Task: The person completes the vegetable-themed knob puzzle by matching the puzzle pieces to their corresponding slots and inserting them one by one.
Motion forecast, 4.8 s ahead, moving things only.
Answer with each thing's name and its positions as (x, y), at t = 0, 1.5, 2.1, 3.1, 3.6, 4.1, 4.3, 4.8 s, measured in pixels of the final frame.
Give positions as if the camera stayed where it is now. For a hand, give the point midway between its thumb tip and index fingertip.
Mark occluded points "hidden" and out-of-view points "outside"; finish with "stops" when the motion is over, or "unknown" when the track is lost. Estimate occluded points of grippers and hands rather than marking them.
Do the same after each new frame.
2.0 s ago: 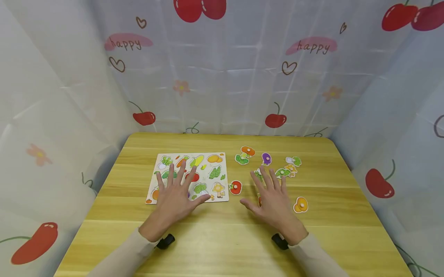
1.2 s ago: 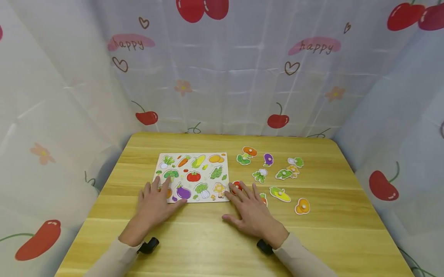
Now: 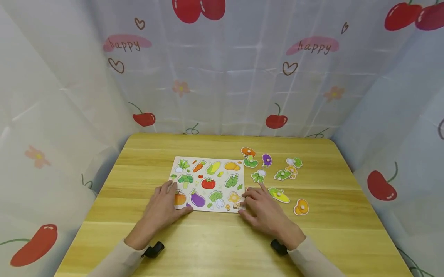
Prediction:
white radish puzzle piece: (259, 176) (259, 177) (259, 173) (226, 170) (209, 169) (197, 169) (197, 169) (194, 167)
right hand: (242, 209) (261, 177) (261, 173) (227, 168) (210, 168) (200, 168) (200, 167) (196, 165)

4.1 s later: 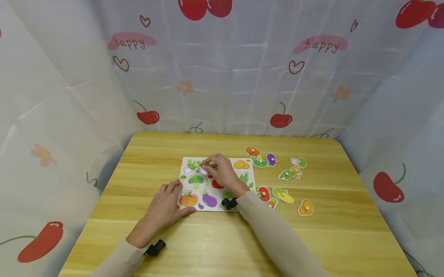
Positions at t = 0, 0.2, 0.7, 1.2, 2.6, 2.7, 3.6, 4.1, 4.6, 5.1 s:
white radish puzzle piece: (201, 168) (201, 168) (198, 166) (192, 165) stops
right hand: (204, 167) (204, 166) (200, 164) (194, 165) (192, 165) (194, 165) (216, 164) (234, 167) (254, 172) (266, 182)

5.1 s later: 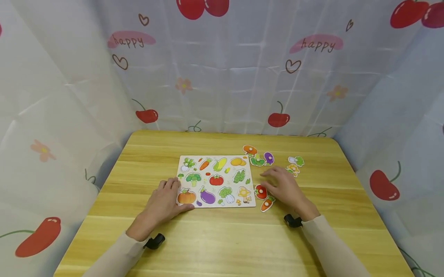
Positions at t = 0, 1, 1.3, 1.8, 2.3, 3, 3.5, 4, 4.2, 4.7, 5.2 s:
carrot puzzle piece: (267, 204) (267, 204) (267, 204) (267, 205) (267, 205) (266, 203) (260, 196) (248, 189) (244, 186) (233, 181) (221, 176)
right hand: (263, 180) (269, 202) (269, 205) (269, 206) (269, 206) (268, 204) (263, 197) (252, 190) (247, 188) (234, 182) (223, 177)

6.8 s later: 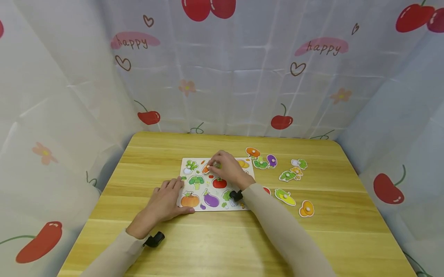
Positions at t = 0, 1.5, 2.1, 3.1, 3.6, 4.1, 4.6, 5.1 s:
right hand: (210, 168) (208, 169) (212, 167) (233, 162) (254, 166) (275, 171) (284, 182) (286, 195)

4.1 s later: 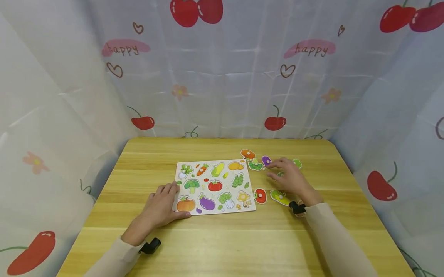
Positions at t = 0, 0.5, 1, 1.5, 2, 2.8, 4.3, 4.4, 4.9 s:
corn puzzle piece: (280, 198) (280, 198) (280, 198) (280, 197) (279, 197) (277, 195) (255, 181) (253, 180) (242, 178)
right hand: (269, 172) (279, 183) (281, 195) (281, 198) (281, 198) (280, 195) (258, 181) (256, 180) (245, 177)

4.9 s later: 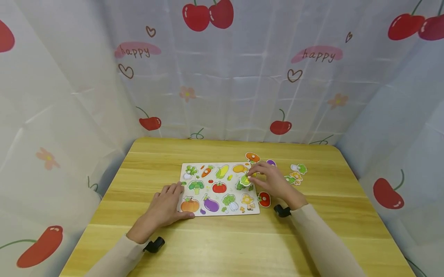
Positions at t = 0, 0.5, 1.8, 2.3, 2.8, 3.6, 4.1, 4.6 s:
corn puzzle piece: (247, 180) (238, 176) (222, 173) stops
right hand: (250, 179) (241, 176) (224, 172) (223, 171) (222, 172) (223, 172) (225, 170) (231, 169)

